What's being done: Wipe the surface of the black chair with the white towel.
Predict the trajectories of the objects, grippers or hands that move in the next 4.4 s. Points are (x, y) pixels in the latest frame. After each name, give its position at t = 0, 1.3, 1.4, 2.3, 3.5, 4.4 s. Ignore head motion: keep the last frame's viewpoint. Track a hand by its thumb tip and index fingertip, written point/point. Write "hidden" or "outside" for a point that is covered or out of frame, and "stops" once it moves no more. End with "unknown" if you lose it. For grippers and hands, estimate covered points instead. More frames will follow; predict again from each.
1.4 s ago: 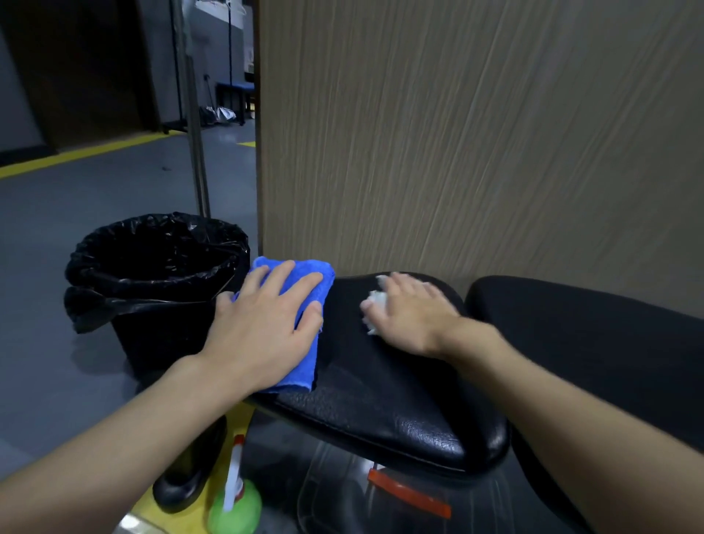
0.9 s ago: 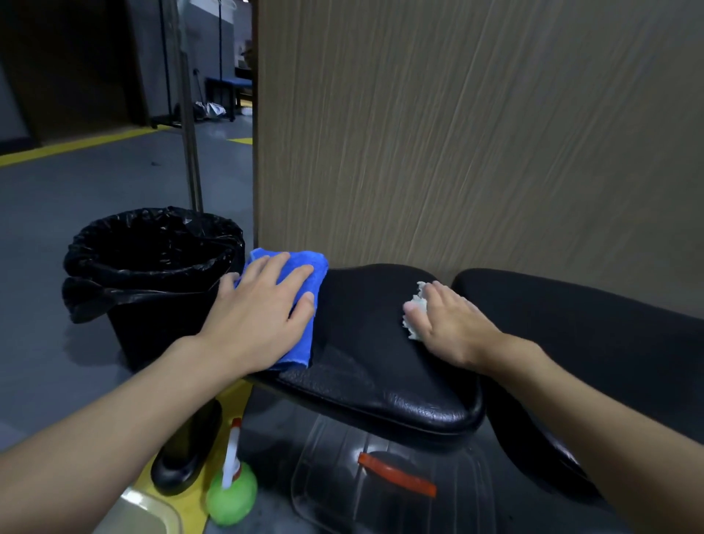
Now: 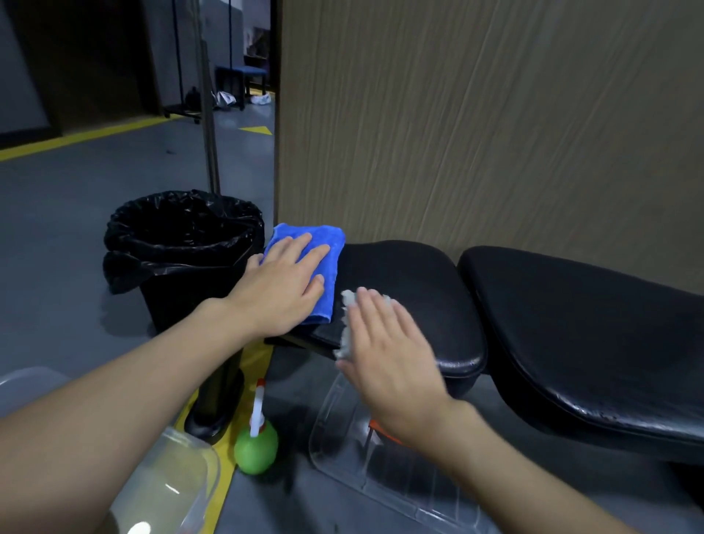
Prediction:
small white towel: (359, 325) (452, 340) (458, 330) (429, 262) (497, 274) (483, 265)
blue cloth: (304, 271) (289, 264) (288, 264) (295, 261) (294, 268) (294, 268)
left hand: (318, 273)/(323, 241) (365, 278)/(362, 267) (367, 283)/(361, 273) (388, 273)/(371, 275) (445, 264)/(446, 248) (462, 284)/(469, 271)
right hand: (341, 356)/(361, 308) (429, 349)/(457, 322) (442, 326)/(454, 312) (412, 255)/(429, 254) (491, 272)/(475, 247) (468, 267)/(468, 263)

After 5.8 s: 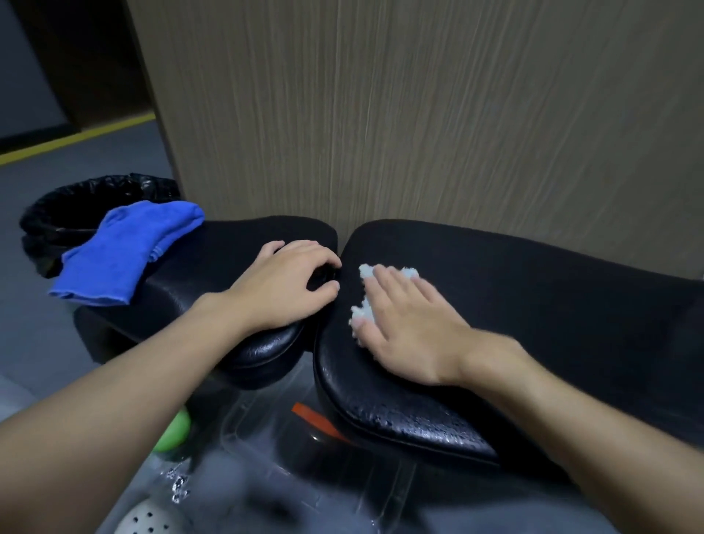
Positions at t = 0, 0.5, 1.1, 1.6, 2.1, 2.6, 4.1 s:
small white towel: (378, 299) (400, 289) (415, 270) (429, 345) (448, 241) (460, 378) (508, 352)
left hand: (337, 282)/(343, 264) (356, 288)/(363, 269) (357, 287)/(364, 271) (375, 283)/(390, 267) (376, 283)/(392, 270) (381, 288)/(400, 275) (444, 294)/(449, 274)
right hand: (356, 312)/(368, 266) (385, 295)/(390, 258) (397, 272)/(408, 244) (412, 358)/(412, 297) (435, 242)/(447, 227) (453, 417)/(434, 335) (494, 360)/(487, 300)

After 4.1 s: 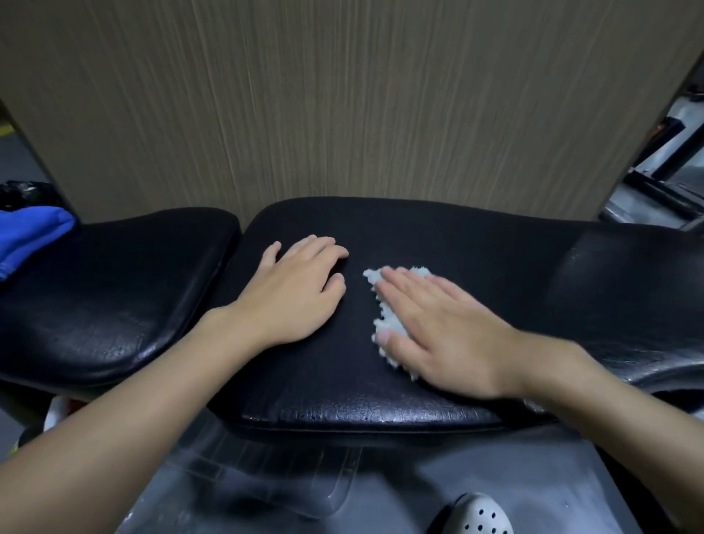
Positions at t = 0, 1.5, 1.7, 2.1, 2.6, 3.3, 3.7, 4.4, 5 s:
small white towel: (396, 317) (439, 238) (439, 214) (480, 300) (489, 269) (530, 306) (551, 320) (530, 261) (557, 271)
left hand: (337, 269)/(347, 247) (383, 277)/(385, 248) (385, 276)/(385, 248) (422, 288)/(406, 255) (446, 283)/(437, 254) (446, 283)/(436, 258) (480, 273)/(475, 250) (486, 275)/(478, 252) (516, 270)/(509, 245)
right hand: (377, 327)/(378, 268) (422, 242)/(431, 218) (430, 217)/(444, 217) (466, 311)/(456, 261) (478, 277)/(474, 240) (525, 321)/(502, 271) (549, 330)/(518, 273) (518, 265)/(517, 231) (546, 277)/(540, 239)

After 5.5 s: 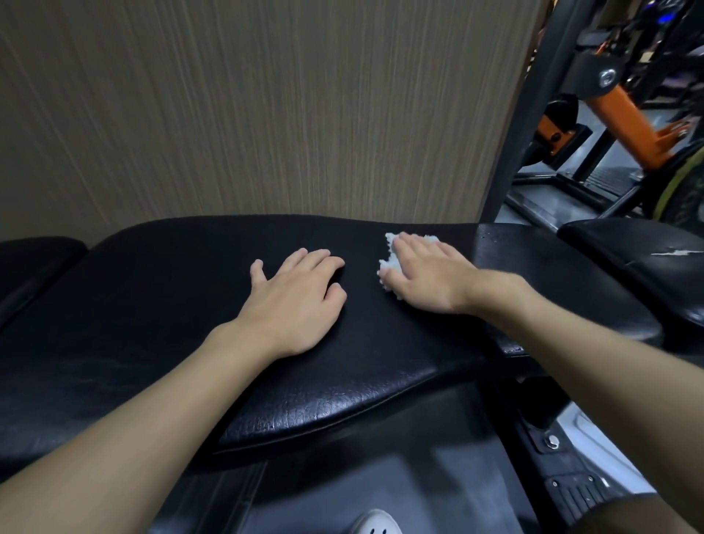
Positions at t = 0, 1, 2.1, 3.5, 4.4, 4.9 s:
small white towel: (400, 261) (422, 238) (454, 238) (566, 320) (576, 288) (545, 256)
left hand: (336, 278)/(342, 256) (384, 279)/(383, 255) (425, 281)/(419, 254) (477, 286)/(470, 257) (487, 288)/(479, 255) (487, 289)/(481, 256)
right hand: (382, 266)/(394, 239) (407, 239)/(422, 228) (442, 239)/(453, 223) (560, 332)/(537, 275) (566, 297)/(557, 259) (530, 256)/(543, 237)

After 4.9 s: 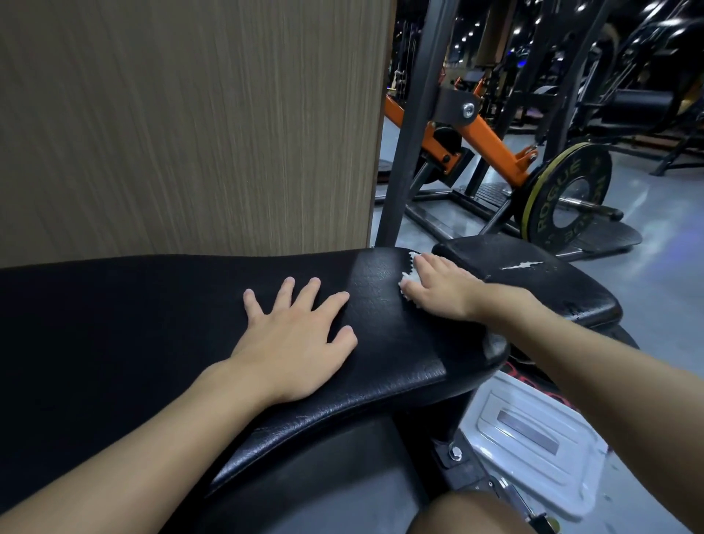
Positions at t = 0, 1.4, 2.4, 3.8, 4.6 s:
small white towel: (416, 277) (223, 265) outside (391, 269) (301, 310)
left hand: (348, 325)/(347, 288) outside/(49, 297) outside (279, 367)/(276, 321) (89, 410)/(119, 352)
right hand: (400, 280)/(415, 259) (197, 269)/(234, 252) outside (373, 274)/(390, 259) (272, 316)/(303, 299)

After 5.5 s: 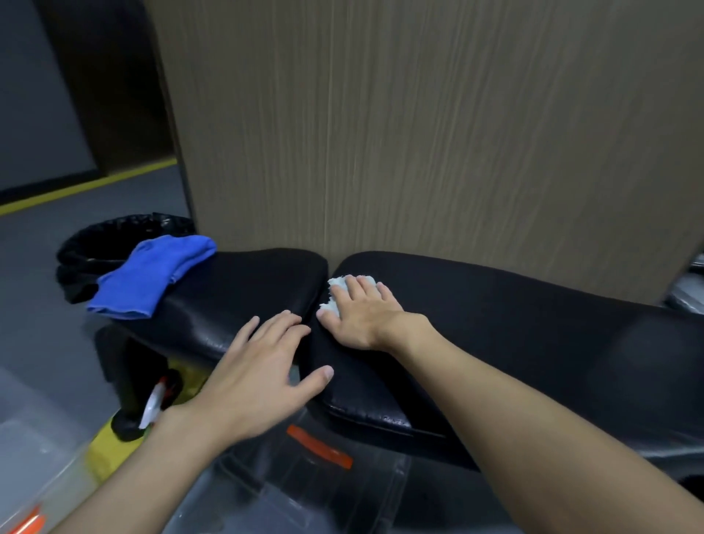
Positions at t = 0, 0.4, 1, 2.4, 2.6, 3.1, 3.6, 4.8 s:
small white towel: (344, 296) (354, 323) (573, 357) (638, 414) (548, 406) (351, 375) (411, 403) (701, 444)
left hand: (328, 366)/(314, 319) (344, 381)/(314, 319) (572, 408)/(525, 356) (517, 385)/(524, 360) (456, 377)/(464, 354) (300, 360)/(329, 335) (330, 353)/(348, 340) (616, 384)/(623, 388)
right hand: (321, 309)/(333, 284) (338, 340)/(336, 306) (565, 369)/(545, 334) (636, 423)/(620, 387) (546, 424)/(543, 385) (331, 405)/(348, 352) (403, 451)/(420, 390) (690, 450)/outside

